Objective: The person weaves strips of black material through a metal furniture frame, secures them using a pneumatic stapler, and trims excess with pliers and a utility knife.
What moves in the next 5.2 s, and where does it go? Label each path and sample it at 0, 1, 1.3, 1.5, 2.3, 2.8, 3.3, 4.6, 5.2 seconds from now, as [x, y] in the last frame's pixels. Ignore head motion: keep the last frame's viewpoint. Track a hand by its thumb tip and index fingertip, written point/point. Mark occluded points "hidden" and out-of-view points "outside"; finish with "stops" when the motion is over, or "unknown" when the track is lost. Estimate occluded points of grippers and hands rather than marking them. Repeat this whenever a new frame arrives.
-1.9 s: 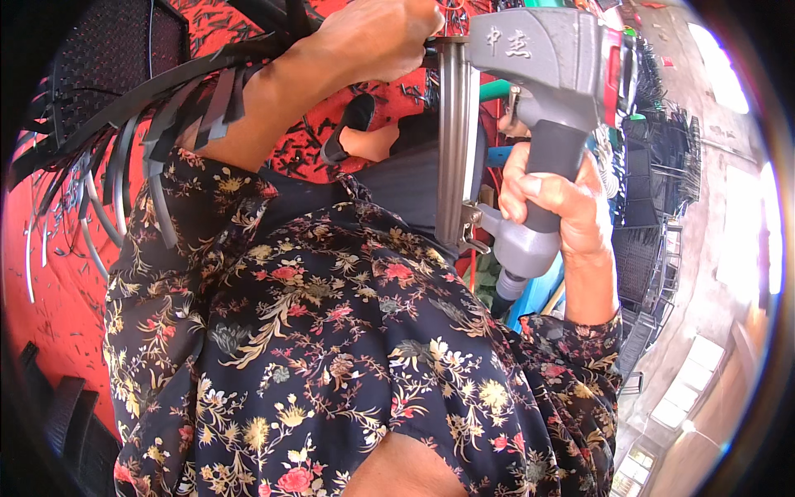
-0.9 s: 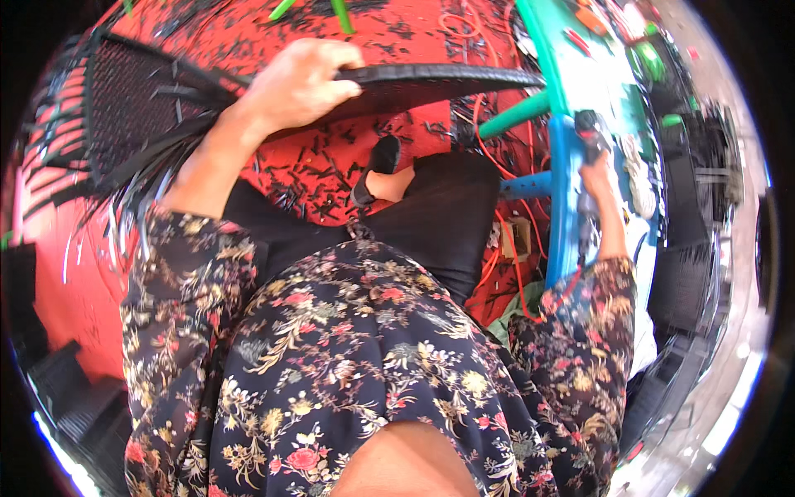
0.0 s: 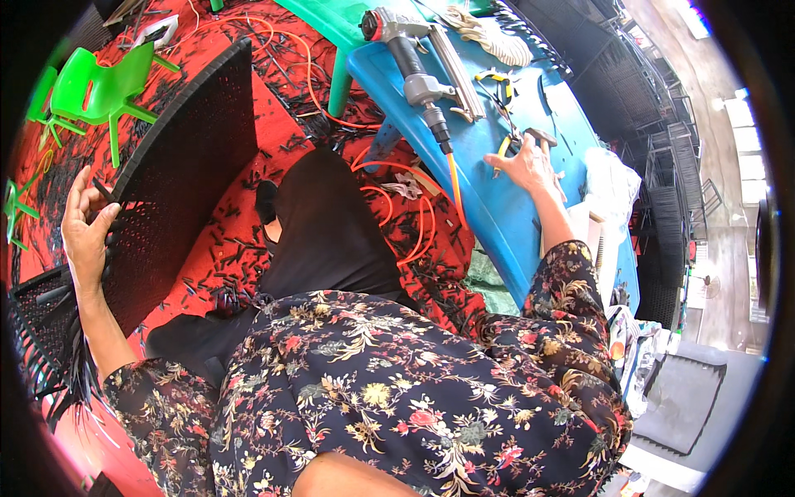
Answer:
black woven rattan chair frame: [149, 224] [131, 250] [116, 274] [118, 279] [125, 271] [142, 253] [162, 217] [122, 268] [123, 257]
yellow-handled cutting pliers: [508, 139] [460, 29] [167, 152] [156, 163] [232, 88] [517, 158] [535, 166] stops
metal knife-like tool with wrapped handle: hidden hidden hidden hidden hidden hidden [543, 138] [200, 237] [177, 242]
left hand: [109, 204]/[89, 166] [123, 188]/[111, 156] [117, 179]/[119, 175] [118, 178]/[120, 178] [101, 180]/[103, 183] [123, 194]/[120, 168] [130, 192]/[129, 179] [137, 190]/[138, 177] [141, 184]/[139, 171]
right hand: [490, 159]/[530, 137] [473, 45]/[465, 20] [222, 144]/[182, 117] [209, 143]/[170, 125] [294, 84]/[266, 50] [516, 154]/[527, 142] [528, 130]/[533, 122] [178, 215]/[176, 224] [165, 225]/[160, 229]

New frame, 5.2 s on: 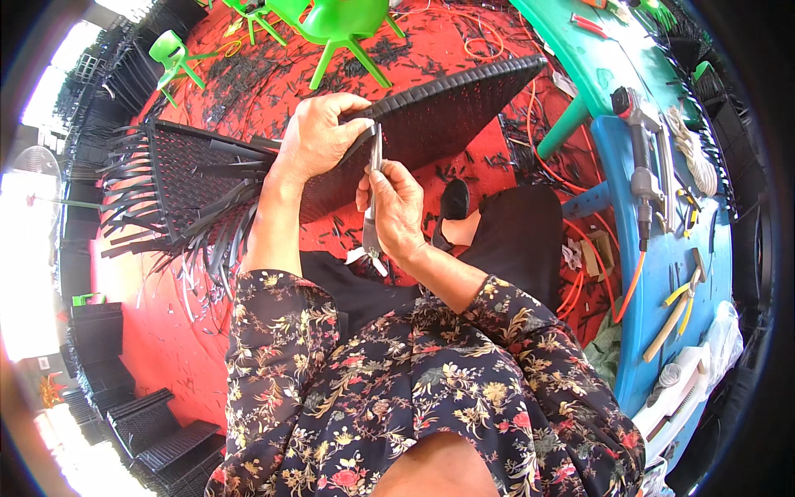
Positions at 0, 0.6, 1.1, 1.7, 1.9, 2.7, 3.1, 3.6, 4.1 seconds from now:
black woven rattan chair frame: [311, 174] [291, 178] [277, 171] [283, 176] stops
metal knife-like tool with wrapped handle: [374, 193] [379, 168] [399, 175] [407, 185] [408, 185] [393, 193] [407, 180] [407, 198] [403, 195]
left hand: [367, 121]/[367, 108] [362, 126]/[362, 113] [373, 123]/[371, 119] [380, 131]/[380, 131] [384, 130]/[385, 128] [378, 132]/[382, 130] [380, 131]/[384, 134] [379, 137]/[386, 140] [390, 148]/[391, 149]
right hand: [370, 171]/[363, 171] [374, 170]/[370, 159] [392, 171]/[388, 164] [400, 178]/[400, 173] [400, 178]/[400, 163] [393, 182]/[385, 168] [399, 181]/[396, 166] [402, 189]/[394, 172] [404, 186]/[394, 178]

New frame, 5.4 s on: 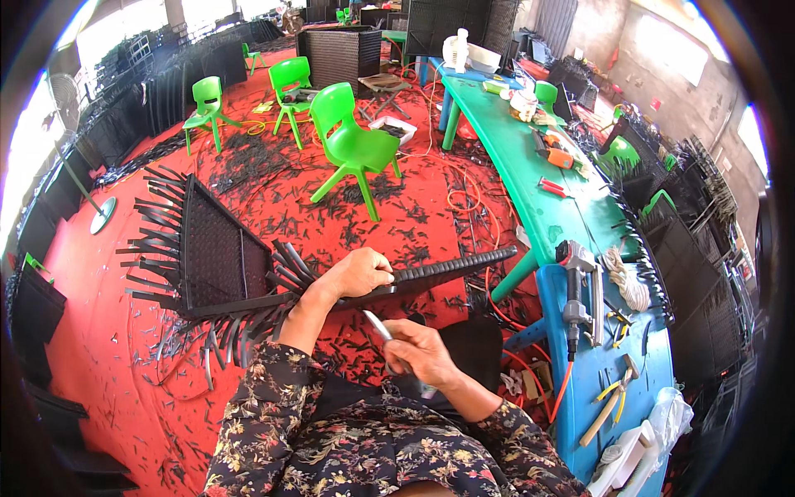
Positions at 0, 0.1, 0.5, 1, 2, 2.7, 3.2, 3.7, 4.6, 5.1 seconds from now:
metal knife-like tool with wrapped handle: [390, 340] [418, 339] [432, 341] [412, 338] [402, 306] [390, 326] [384, 328] [393, 315] [385, 329] [390, 331]
right hand: [387, 344]/[375, 330] [413, 340]/[402, 328] [425, 335]/[417, 327] [407, 328]/[401, 328] [405, 288]/[401, 288] [389, 314]/[384, 315] [383, 315]/[379, 314] [386, 310]/[387, 304] [387, 314]/[381, 302] [385, 317]/[377, 309]

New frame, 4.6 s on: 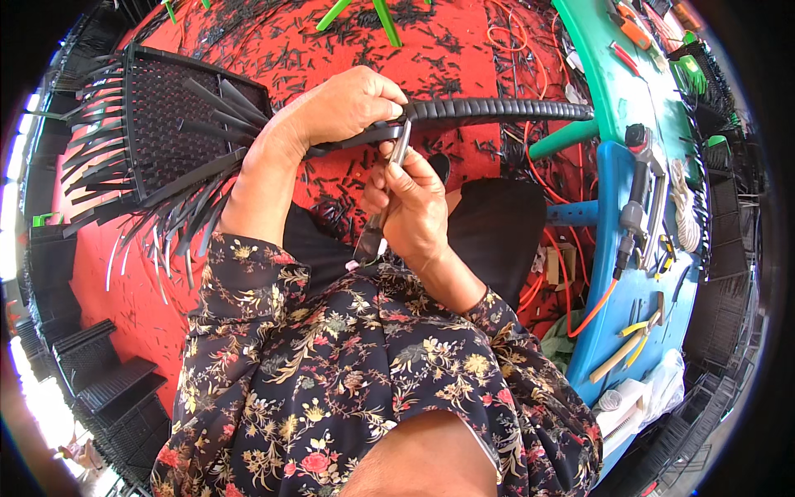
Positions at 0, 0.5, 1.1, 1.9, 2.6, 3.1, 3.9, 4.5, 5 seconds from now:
black woven rattan chair frame: [273, 127] [272, 128] [293, 128] [309, 127] [298, 128] [298, 119] [292, 157] stops
metal knife-like tool with wrapped handle: [388, 186] [395, 189] [635, 256] hidden hidden hidden hidden hidden hidden
left hand: [397, 113]/[402, 116] [400, 118]/[400, 124] [423, 119]/[395, 115] [393, 105]/[374, 93] [366, 81]/[353, 73] [354, 51]/[355, 46] [397, 127]/[377, 137] [396, 122]/[404, 112] [405, 151]/[407, 133]
right hand: [392, 164]/[384, 146] [387, 169]/[377, 157] [638, 242]/[635, 229] [500, 113]/[523, 66] [452, 71]/[470, 23] [429, 85]/[441, 29] [445, 153]/[468, 129] [405, 117]/[434, 122] [449, 134]/[452, 163]

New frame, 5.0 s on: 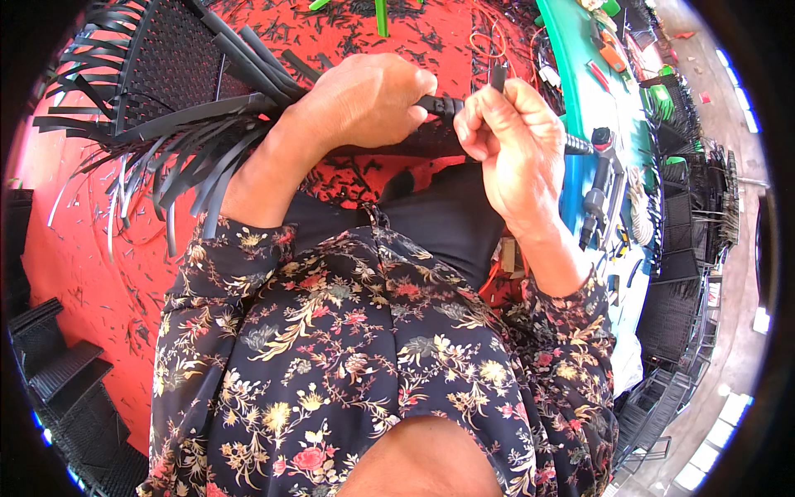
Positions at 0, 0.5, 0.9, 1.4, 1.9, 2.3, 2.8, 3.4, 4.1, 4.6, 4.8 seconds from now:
black woven rattan chair frame: [286, 99] [289, 125] [297, 125] [308, 123] [274, 132] [269, 136] [267, 135] [278, 139] [285, 136] [283, 132] [278, 128]
left hand: [409, 112]/[413, 95] [415, 132]/[414, 113] [419, 137]/[417, 111] [417, 131]/[424, 104] [377, 195]/[376, 177] [388, 198]/[382, 190] [389, 190]/[384, 181] [384, 188]/[383, 171] [382, 187]/[398, 172] [377, 192]/[397, 176] [375, 196]/[399, 177]
right hand: [485, 87]/[482, 116] [476, 97]/[490, 133] [447, 21]/[454, 38] [423, 37]/[426, 53] [398, 109]/[399, 131] [409, 116]/[411, 139] [433, 125]/[430, 145] [402, 110]/[404, 129] [377, 130]/[394, 141] [403, 162]/[382, 155] [398, 170]/[383, 172]

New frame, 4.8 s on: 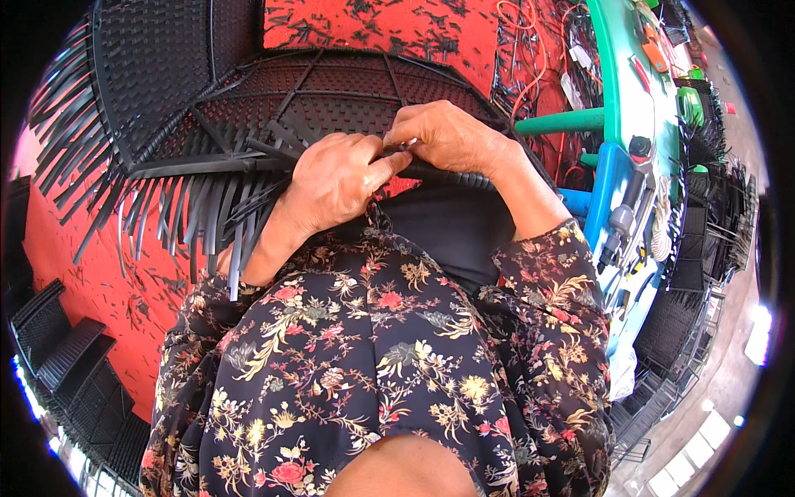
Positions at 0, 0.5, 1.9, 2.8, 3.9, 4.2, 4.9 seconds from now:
black woven rattan chair frame: [273, 102] [266, 116] [274, 112] [251, 43] stops
left hand: [377, 176]/[404, 158] [383, 181]/[406, 165] [367, 160]/[397, 146] [369, 50]/[420, 37] [384, 69]/[420, 54] [385, 68]/[420, 53] [399, 62]/[404, 46]
right hand: [404, 148]/[388, 149] [413, 151]/[401, 143] [396, 126]/[383, 117] [410, 26]/[394, 19] [415, 87]/[411, 73] [417, 90]/[408, 80] [448, 39]/[444, 33]

